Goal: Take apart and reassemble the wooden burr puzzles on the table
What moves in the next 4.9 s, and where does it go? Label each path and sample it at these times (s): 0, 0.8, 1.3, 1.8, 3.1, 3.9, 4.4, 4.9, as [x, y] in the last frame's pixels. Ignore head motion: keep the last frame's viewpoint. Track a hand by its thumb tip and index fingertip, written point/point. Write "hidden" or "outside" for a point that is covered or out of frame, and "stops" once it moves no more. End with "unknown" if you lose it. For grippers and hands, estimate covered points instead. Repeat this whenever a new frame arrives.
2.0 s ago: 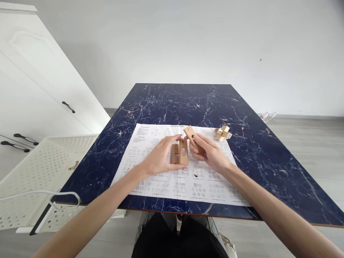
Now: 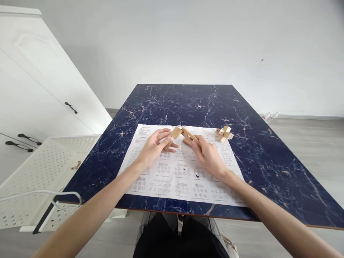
brown wooden slat with side notch: [172, 138] [179, 143] [181, 143] [183, 141] [172, 134] [171, 134] [175, 138] [180, 141]
brown slotted wooden slat: [190, 135] [187, 137] [183, 139] [181, 141] [173, 132] [172, 132] [174, 135] [180, 139]
brown slotted wooden slat: [188, 143] hidden hidden hidden [190, 144] [186, 135] [183, 137] [182, 139]
left hand: [172, 137]/[171, 131] [180, 143]/[184, 144] [184, 143]/[185, 149] [185, 146]/[182, 155] [172, 134]/[172, 144] [171, 133]/[169, 143] [176, 137]/[173, 148] [179, 141]/[180, 152]
right hand: [192, 143]/[190, 144] [189, 149]/[184, 131] [190, 149]/[181, 134] [188, 148]/[180, 137] [189, 146]/[196, 147] [194, 139]/[191, 144] [192, 143]/[190, 140] [190, 144]/[189, 141]

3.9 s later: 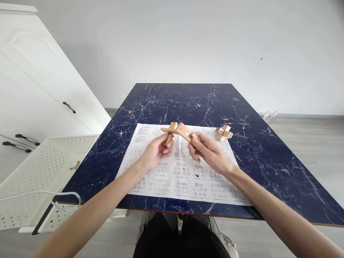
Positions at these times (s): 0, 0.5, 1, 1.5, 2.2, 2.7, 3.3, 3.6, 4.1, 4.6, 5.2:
brown wooden slat with side notch: [170, 133] [175, 138] [179, 140] [183, 142] [184, 138] [203, 125] [202, 124] [202, 124] [202, 124] [197, 122] [199, 124]
brown slotted wooden slat: [171, 131] [174, 134] [180, 138] [182, 138] [184, 137] [203, 125] [202, 124] [202, 124] [202, 124] [197, 122] [199, 124]
brown slotted wooden slat: [185, 134] [183, 137] [182, 139] [182, 138] [184, 136] [203, 125] [202, 124] [202, 124] [202, 124] [197, 122] [199, 124]
left hand: [170, 133]/[169, 143] [175, 137]/[173, 147] [178, 141]/[179, 151] [181, 147]/[182, 156] [177, 138]/[180, 153] [174, 133]/[179, 146] [174, 135]/[178, 147] stops
right hand: [194, 138]/[191, 144] [192, 142]/[189, 139] [190, 144]/[189, 141] [189, 143]/[187, 147] [189, 145]/[185, 153] [203, 127]/[200, 133] [194, 133]/[195, 138] [184, 146]/[186, 153] [188, 142]/[184, 134] [191, 138]/[191, 125] [197, 137]/[201, 124]

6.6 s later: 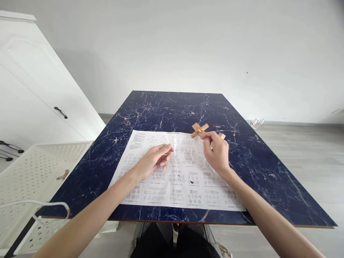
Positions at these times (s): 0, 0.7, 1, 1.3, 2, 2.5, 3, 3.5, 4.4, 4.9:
pale notched wooden block: [221, 137] [215, 140] [216, 135] [192, 148] [180, 147] [180, 149] [175, 149] [174, 148] [173, 154] [173, 155]
pale notched wooden block: [221, 137] [215, 140] [216, 135] [191, 148] [182, 145] [184, 147] [180, 149] [179, 150] [177, 155] [175, 157]
pale notched wooden block: [221, 137] [215, 140] [216, 135] [191, 148] [185, 145] [186, 147] [184, 147] [183, 147] [182, 154] [181, 155]
left hand: [173, 145]/[173, 155] [171, 145]/[171, 154] [171, 146]/[171, 155] [180, 158]/[177, 161] [175, 147]/[176, 156] [177, 150]/[181, 148] [167, 144]/[180, 145] [182, 163]/[178, 142] [183, 174]/[181, 147] [182, 180]/[183, 148]
right hand: [207, 138]/[203, 141] [217, 133]/[216, 131] [226, 128]/[223, 126] [203, 140]/[195, 134] [189, 151]/[189, 148] [186, 153]/[190, 161] [182, 157]/[179, 157] [181, 157]/[184, 162] [180, 165]/[182, 171] [184, 167]/[182, 174]

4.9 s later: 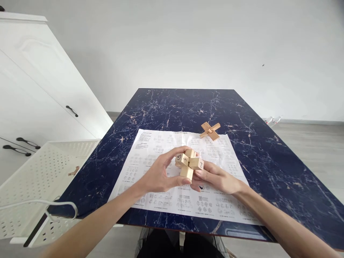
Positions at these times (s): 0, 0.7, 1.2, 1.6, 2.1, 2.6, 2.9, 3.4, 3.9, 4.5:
pale notched wooden block: [183, 161] [190, 180] [189, 178] [182, 161] [169, 140] [165, 146] [158, 143] stops
pale notched wooden block: [188, 166] [195, 172] [194, 171] [190, 156] [197, 147] [196, 148] [189, 155] [187, 157] [184, 157] [162, 145]
pale notched wooden block: [195, 163] [199, 176] [199, 175] [192, 162] [193, 151] [193, 151] [187, 159] [186, 161] [189, 153] [186, 145]
left hand: [192, 187]/[193, 151] [201, 194]/[205, 159] [201, 196]/[204, 157] [199, 189]/[190, 142] [177, 146]/[168, 134] [176, 153]/[169, 132] [192, 174]/[192, 144] [192, 171]/[191, 147] [191, 167]/[184, 146] [166, 153]/[154, 143]
right hand: [194, 172]/[191, 180] [193, 172]/[198, 192] [193, 169]/[195, 192] [192, 155]/[195, 171] [201, 145]/[207, 160] [200, 145]/[206, 161] [193, 150]/[201, 167] [192, 152]/[198, 170] [197, 149]/[203, 165] [191, 147]/[189, 147]

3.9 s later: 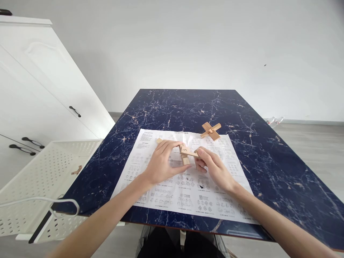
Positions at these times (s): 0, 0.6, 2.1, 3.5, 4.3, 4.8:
brown wooden slat with side notch: [211, 130] [211, 130] [211, 130] [204, 132] [183, 159] [183, 159]
brown slotted wooden slat: [211, 130] [211, 130] [211, 130] [204, 132] [184, 160] [185, 161]
brown slotted wooden slat: [211, 130] [211, 130] [211, 130] [204, 132] [183, 158] [182, 159]
pale notched wooden block: [160, 141] [160, 141] [139, 149] [137, 146] stops
pale notched wooden block: [184, 156] [163, 145] [144, 146] [140, 144] stops
pale notched wooden block: [190, 153] [187, 145] [147, 145] [144, 142] stops
left hand: [191, 166]/[185, 145] [167, 152]/[155, 143] [152, 148]/[147, 139] [178, 153]/[175, 148] [190, 184]/[191, 146] [191, 183]/[191, 146]
right hand: [198, 148]/[204, 164] [192, 147]/[190, 147] [198, 176]/[189, 166] [212, 136]/[212, 147] [192, 159]/[195, 170] [192, 159]/[194, 170]

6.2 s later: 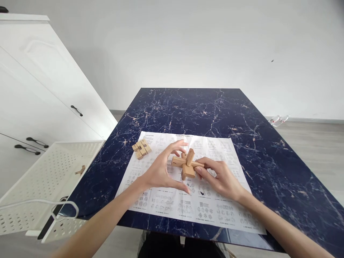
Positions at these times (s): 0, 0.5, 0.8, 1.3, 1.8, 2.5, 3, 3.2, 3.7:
brown wooden slat with side notch: [189, 159] [188, 159] [187, 159] [186, 162] [186, 163] [187, 164] [187, 165] [187, 165] [187, 168]
brown slotted wooden slat: [187, 164] [186, 162] [185, 163] [184, 164] [184, 165] [184, 166] [184, 167] [184, 167] [184, 171]
left hand: [190, 195]/[188, 143] [191, 180]/[190, 150] [190, 180]/[188, 146] [189, 182]/[189, 149] [188, 183]/[189, 150] [188, 185]/[189, 152] [188, 188]/[190, 153] [188, 188]/[190, 154] [187, 185]/[189, 153]

